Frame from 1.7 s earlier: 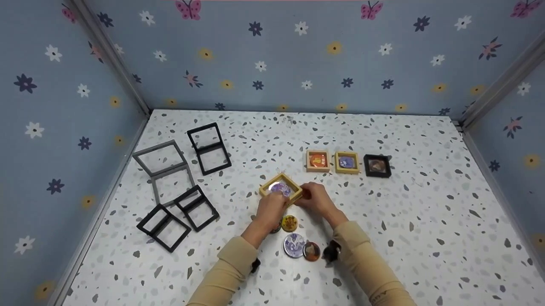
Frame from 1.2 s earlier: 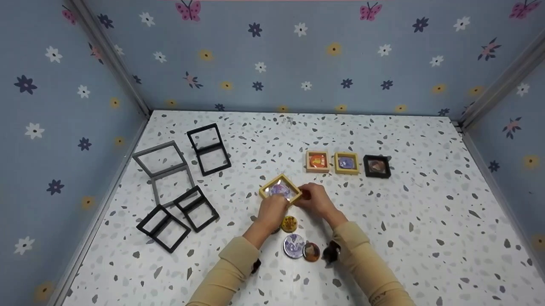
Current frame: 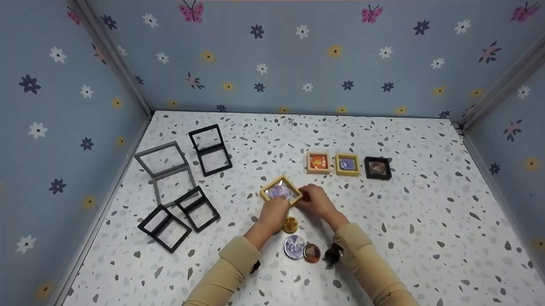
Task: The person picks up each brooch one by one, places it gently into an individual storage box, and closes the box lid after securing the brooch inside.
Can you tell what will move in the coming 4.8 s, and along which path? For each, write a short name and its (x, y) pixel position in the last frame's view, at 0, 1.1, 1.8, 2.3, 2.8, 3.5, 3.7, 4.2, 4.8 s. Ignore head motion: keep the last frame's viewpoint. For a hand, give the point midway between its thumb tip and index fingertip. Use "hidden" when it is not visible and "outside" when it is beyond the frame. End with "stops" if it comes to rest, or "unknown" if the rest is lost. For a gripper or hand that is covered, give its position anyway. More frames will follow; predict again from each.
large yellow box with purple brooch: (281, 193) (280, 194) (290, 195) (303, 196) (317, 200) (333, 203) (338, 205) (354, 205) (371, 204)
small black hinged box: (197, 209) (197, 209) (197, 209) (197, 209) (200, 208) (204, 208) (209, 207) (225, 204) (244, 201)
left hand: (279, 205) (257, 178) (215, 179) (191, 189) (182, 193) (183, 194) (188, 193) (208, 189) (228, 185)
right hand: (289, 194) (283, 200) (291, 200) (304, 203) (317, 207) (332, 213) (337, 214) (351, 215) (369, 213)

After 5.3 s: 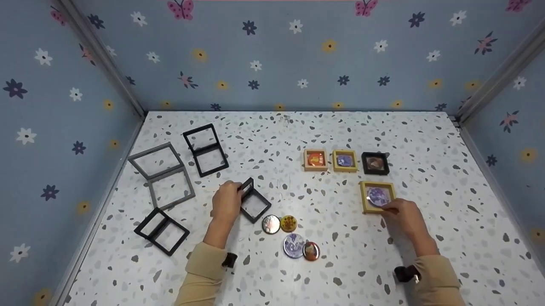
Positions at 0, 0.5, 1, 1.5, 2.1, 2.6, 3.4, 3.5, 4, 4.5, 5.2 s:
right hand: (376, 207) (383, 206) (368, 201) (334, 204) (304, 211) (289, 214) (277, 221) (277, 222) (279, 223) (280, 224) (276, 217)

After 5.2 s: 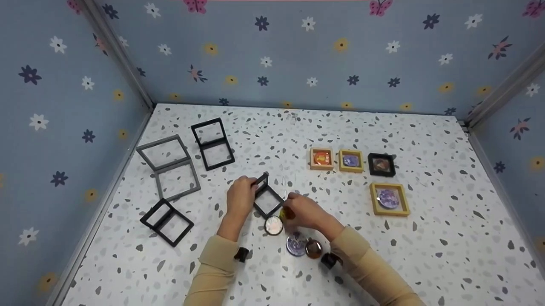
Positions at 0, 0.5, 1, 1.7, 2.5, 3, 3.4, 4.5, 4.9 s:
round yellow patterned brooch: (287, 213) (280, 207) (269, 202) stops
left hand: (252, 180) (252, 180) (252, 180) (251, 180) (252, 179) (252, 180) (253, 180) (264, 192) (267, 198)
right hand: (280, 213) (272, 205) (263, 199) (258, 198) (263, 197) (272, 197) stops

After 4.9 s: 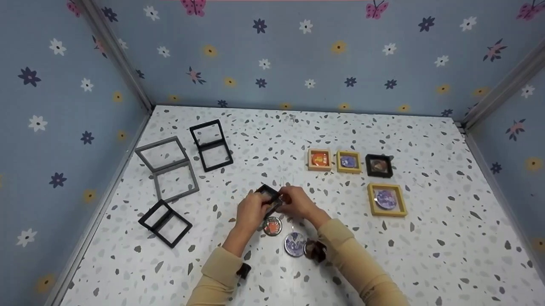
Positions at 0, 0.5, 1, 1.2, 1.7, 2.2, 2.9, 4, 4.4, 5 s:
small black hinged box: (267, 200) (265, 201) (265, 201) (265, 201) (265, 202) (266, 202) (264, 202) (271, 195) (276, 189) (282, 183)
small black hinged box: (165, 224) (165, 224) (165, 224) (165, 224) (165, 224) (165, 224) (165, 224) (166, 223) (167, 222) (178, 220)
round yellow patterned brooch: (265, 202) (265, 202) (265, 202) (265, 202) (265, 202) (265, 202) (264, 202) (271, 195) (276, 189) (282, 182)
left hand: (265, 199) (267, 206) (266, 206) (265, 204) (266, 206) (253, 202) (205, 194) (149, 205) (147, 207) (155, 206)
right hand: (271, 200) (270, 200) (270, 200) (270, 200) (270, 200) (270, 199) (266, 206) (272, 199) (276, 193) (280, 187)

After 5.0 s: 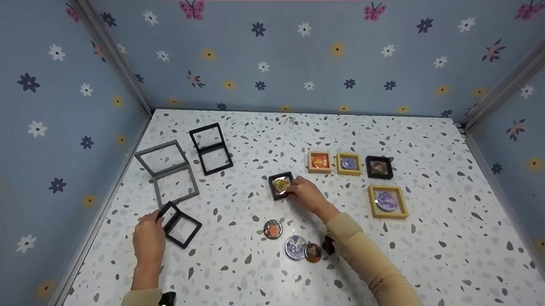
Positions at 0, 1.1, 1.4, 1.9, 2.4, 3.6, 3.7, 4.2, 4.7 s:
small black hinged box: (282, 185) (289, 174) (290, 171) (292, 167) stops
small black hinged box: (178, 224) (220, 217) (230, 217) (241, 218) (249, 217) (254, 215) stops
round yellow patterned brooch: (282, 184) (288, 173) (289, 170) (291, 166) stops
left hand: (155, 211) (202, 200) (213, 198) (224, 198) (231, 197) (237, 195) stops
right hand: (281, 190) (287, 179) (287, 175) (289, 169) (288, 165) (279, 181) (277, 185) (269, 213) (270, 226)

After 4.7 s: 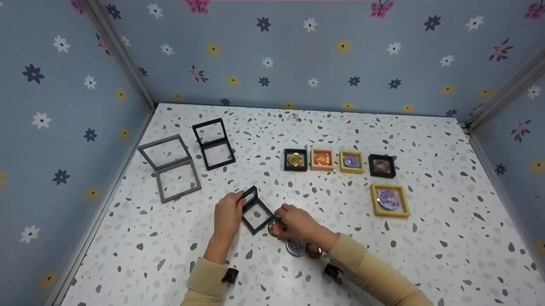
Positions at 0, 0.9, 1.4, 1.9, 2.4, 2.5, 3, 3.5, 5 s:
round green and orange brooch: (277, 227) (277, 226) (269, 219) (259, 215) stops
left hand: (239, 191) (239, 191) (239, 191) (239, 191) (239, 191) (239, 191) (239, 191) (239, 191) (251, 203)
right hand: (271, 222) (273, 225) (262, 218) (253, 212) (249, 211) (249, 212) (251, 211) (262, 211) (262, 211)

